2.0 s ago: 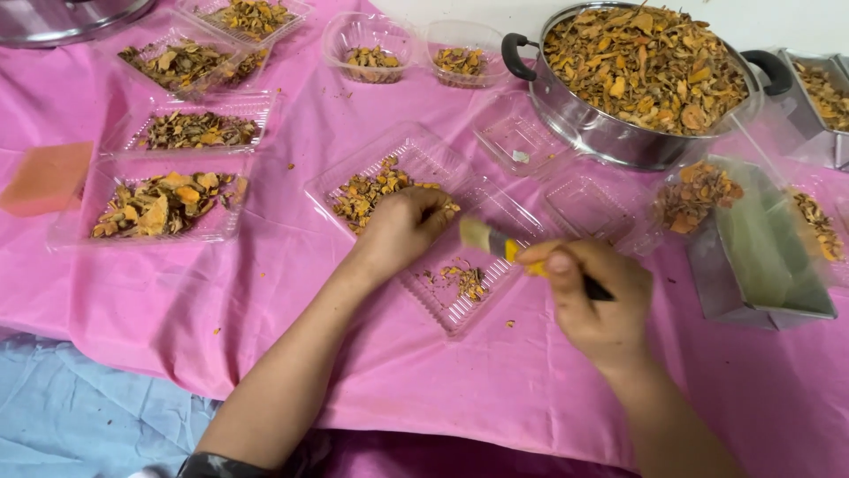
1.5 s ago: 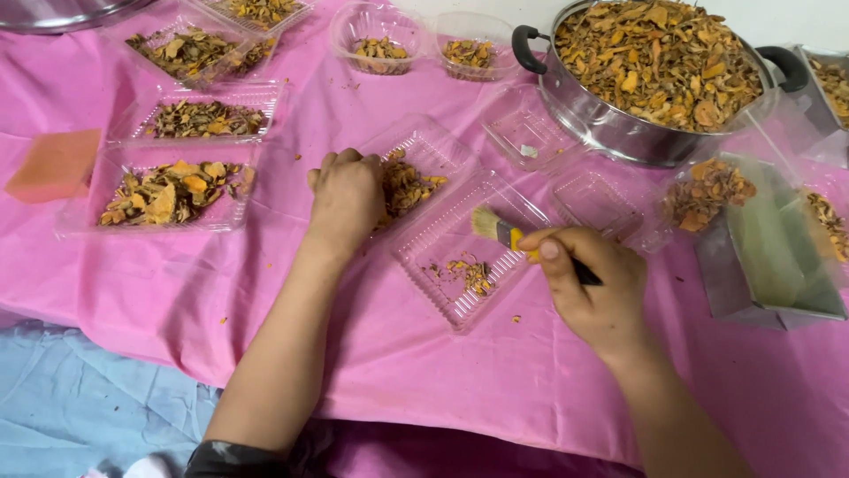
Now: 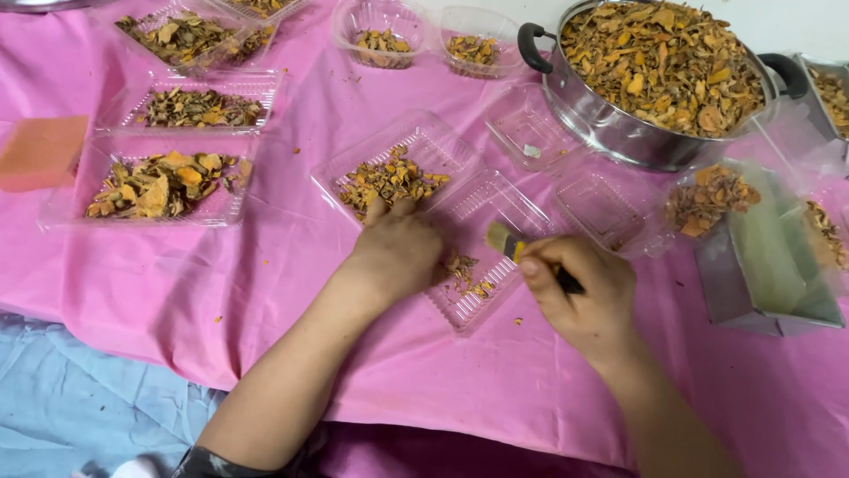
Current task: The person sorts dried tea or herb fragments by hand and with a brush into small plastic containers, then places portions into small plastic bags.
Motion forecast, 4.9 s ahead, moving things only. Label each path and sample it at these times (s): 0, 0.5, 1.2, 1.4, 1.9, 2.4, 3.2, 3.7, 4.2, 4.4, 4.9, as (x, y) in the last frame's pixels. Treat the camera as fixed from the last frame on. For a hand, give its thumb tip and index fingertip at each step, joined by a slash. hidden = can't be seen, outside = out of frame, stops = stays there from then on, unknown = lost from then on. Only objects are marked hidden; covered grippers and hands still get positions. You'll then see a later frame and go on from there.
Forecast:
yellow-handled paintbrush: (528, 255) (528, 258) (541, 247) (530, 242) (534, 250) (545, 252) (551, 253) (518, 252) (528, 257) (510, 277) (525, 299)
left hand: (445, 267)/(435, 256) (455, 272)/(452, 250) (467, 227)/(472, 221) (462, 197)/(471, 193) (434, 160)/(444, 157) (458, 259)/(459, 232) (467, 239)/(477, 237) (462, 191)/(467, 180) (433, 257)/(424, 238) (451, 280)/(436, 267) (473, 286)/(453, 266)
right hand: (525, 255)/(531, 269) (529, 260)/(538, 276) (562, 248)/(556, 266) (549, 253)/(548, 263) (562, 253)/(554, 276) (536, 242)/(545, 257) (570, 235)/(558, 255) (534, 270)/(532, 279) (518, 259)/(520, 261) (509, 275)/(503, 279) (515, 289)/(527, 315)

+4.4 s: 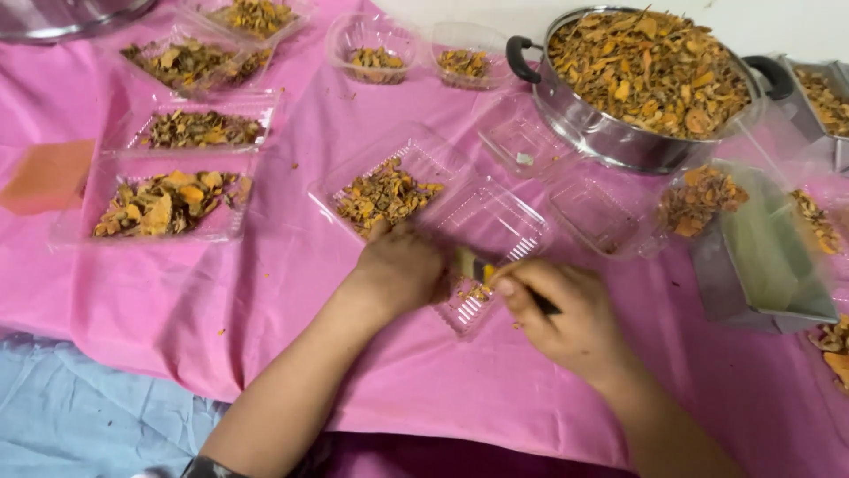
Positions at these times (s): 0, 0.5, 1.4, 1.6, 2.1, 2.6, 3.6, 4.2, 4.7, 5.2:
yellow-handled paintbrush: (501, 279) (516, 299) (528, 272) (524, 250) (512, 259) (519, 258) (522, 259) (522, 260) (525, 257) (508, 244)
left hand: (447, 285)/(432, 273) (470, 291)/(450, 272) (467, 271)/(454, 256) (452, 269)/(436, 242) (449, 283)/(444, 267) (460, 277)/(458, 278) (447, 277)/(440, 274) (453, 291)/(452, 291) (443, 270)/(443, 268) (443, 207)/(449, 205)
right hand: (500, 277)/(494, 281) (506, 290)/(520, 315) (541, 258)/(540, 280) (523, 247)/(526, 257) (526, 250)/(526, 251) (533, 249)/(528, 250) (531, 254)/(531, 258) (531, 252)/(530, 255) (534, 253)/(534, 253) (535, 258)/(532, 266)

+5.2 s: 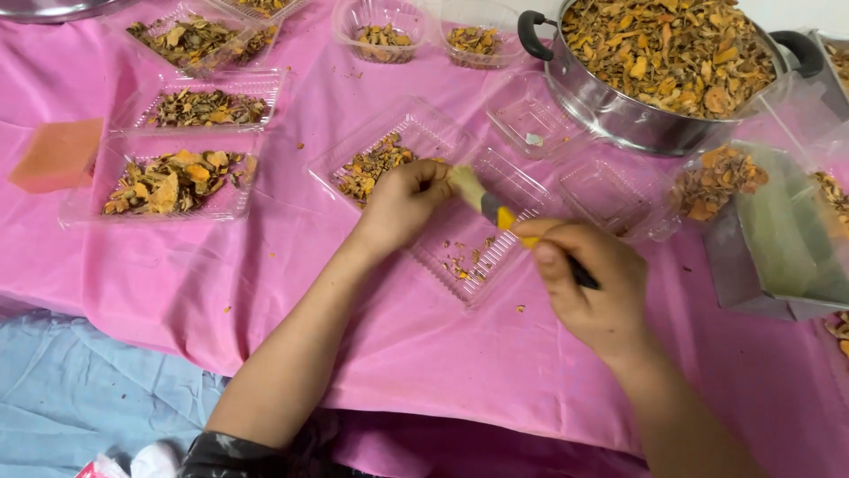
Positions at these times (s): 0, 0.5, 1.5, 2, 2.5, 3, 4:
yellow-handled paintbrush: (516, 226) (528, 226) (537, 183) (541, 185) (601, 169) (578, 152) (543, 127)
clear clamshell container of herb fragments: (434, 199) (434, 199) (437, 199) (449, 206) (418, 194) (417, 198) (398, 186)
left hand: (451, 189)/(456, 188) (386, 142)/(384, 135) (346, 160)/(348, 154) (351, 178)/(339, 147) (317, 178)/(302, 140) (485, 281)/(476, 252) (470, 238)/(465, 229)
right hand: (544, 240)/(540, 249) (551, 222)/(543, 234) (530, 217)/(532, 213) (532, 217)/(533, 214) (578, 186)/(585, 184) (567, 189)/(564, 179) (500, 141)/(507, 129)

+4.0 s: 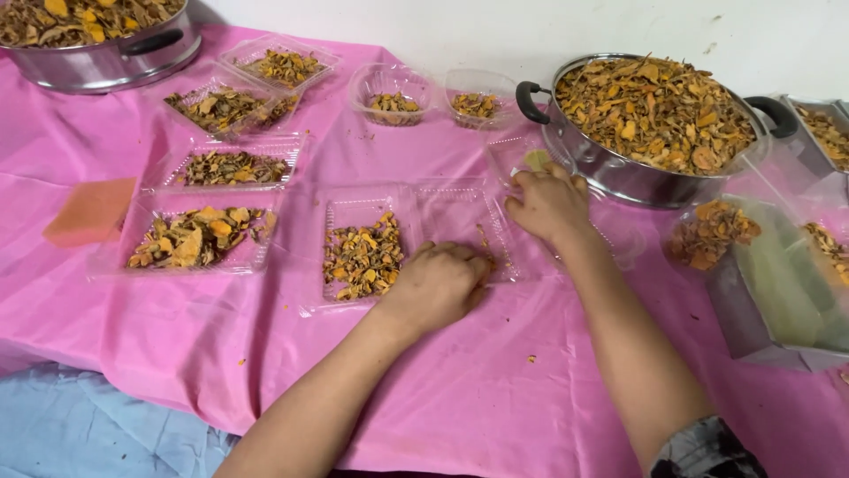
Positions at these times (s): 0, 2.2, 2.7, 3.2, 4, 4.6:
yellow-handled paintbrush: (547, 183) (579, 233) stops
small clear zip bag: hidden hidden hidden hidden (412, 185) (414, 244)
left hand: (482, 289)/(476, 280) (479, 270)/(476, 249) (444, 267)/(437, 260) (482, 284)/(480, 254) (432, 204)/(397, 152) (373, 185)/(449, 188)

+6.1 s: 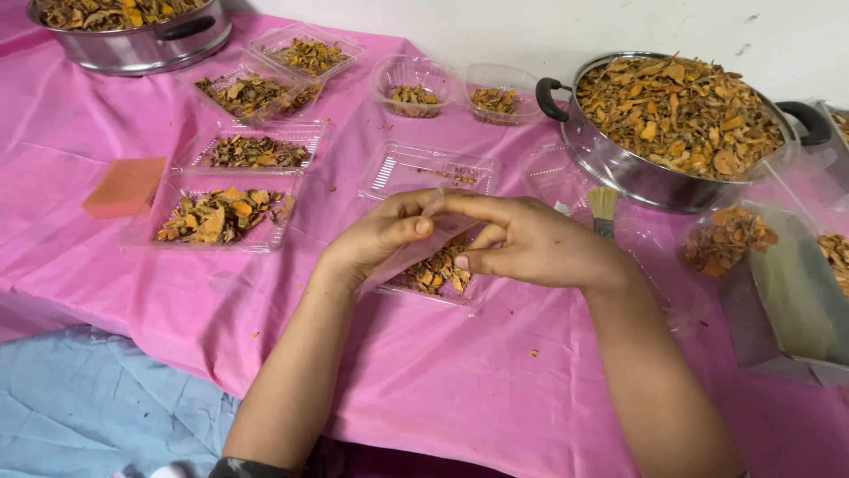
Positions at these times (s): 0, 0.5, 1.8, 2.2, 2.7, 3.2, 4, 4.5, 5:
small clear zip bag: (418, 243) (414, 221) (438, 217) (441, 222) (442, 221) (441, 210) (440, 212) (445, 199) (417, 175)
pinch of dried herb fragments: hidden hidden (476, 192) (483, 190) (466, 193) (465, 193) (459, 200) hidden hidden
left hand: (442, 228)/(483, 209) (454, 213)/(449, 205) (455, 251)/(441, 179) (452, 258)/(439, 181) (458, 253)/(441, 180) (461, 238)/(440, 169) (460, 239)/(441, 165) (474, 222)/(440, 150) (450, 202)/(412, 137)
right hand: (464, 262)/(430, 202) (459, 224)/(448, 199) (470, 219)/(471, 178) (460, 206)/(471, 180) (459, 197)/(462, 178) (470, 210)/(456, 177) (468, 203)/(454, 186) (481, 182)/(477, 162) (451, 267)/(448, 225)

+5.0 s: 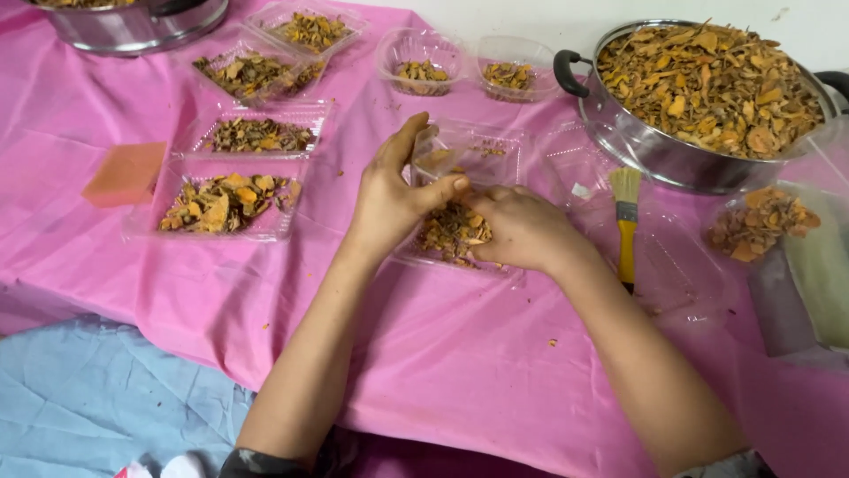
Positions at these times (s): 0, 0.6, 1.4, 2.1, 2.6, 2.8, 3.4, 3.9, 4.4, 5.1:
small clear zip bag: (435, 159) (456, 205) (455, 195) (461, 200) (480, 215) (470, 199) (459, 189) (404, 168) (423, 178) (426, 160)
pinch of dried herb fragments: (470, 202) (496, 178) (482, 179) hidden hidden hidden hidden hidden hidden hidden
left hand: (471, 188)/(429, 118) (469, 241)/(449, 172) (474, 228)/(453, 157) (475, 237)/(461, 144) (486, 256)/(488, 158) (485, 237)/(469, 144) (499, 220)/(448, 124) (406, 138)/(416, 112) (433, 164)/(420, 116) (440, 157)/(419, 113)
right hand: (471, 257)/(466, 212) (484, 189)/(486, 163) (482, 195)/(471, 167) (503, 185)/(492, 166) (507, 186)/(498, 163) (518, 181)/(508, 160) (510, 190)/(473, 163) (520, 179)/(497, 136) (470, 237)/(465, 207) (429, 238)/(450, 159)

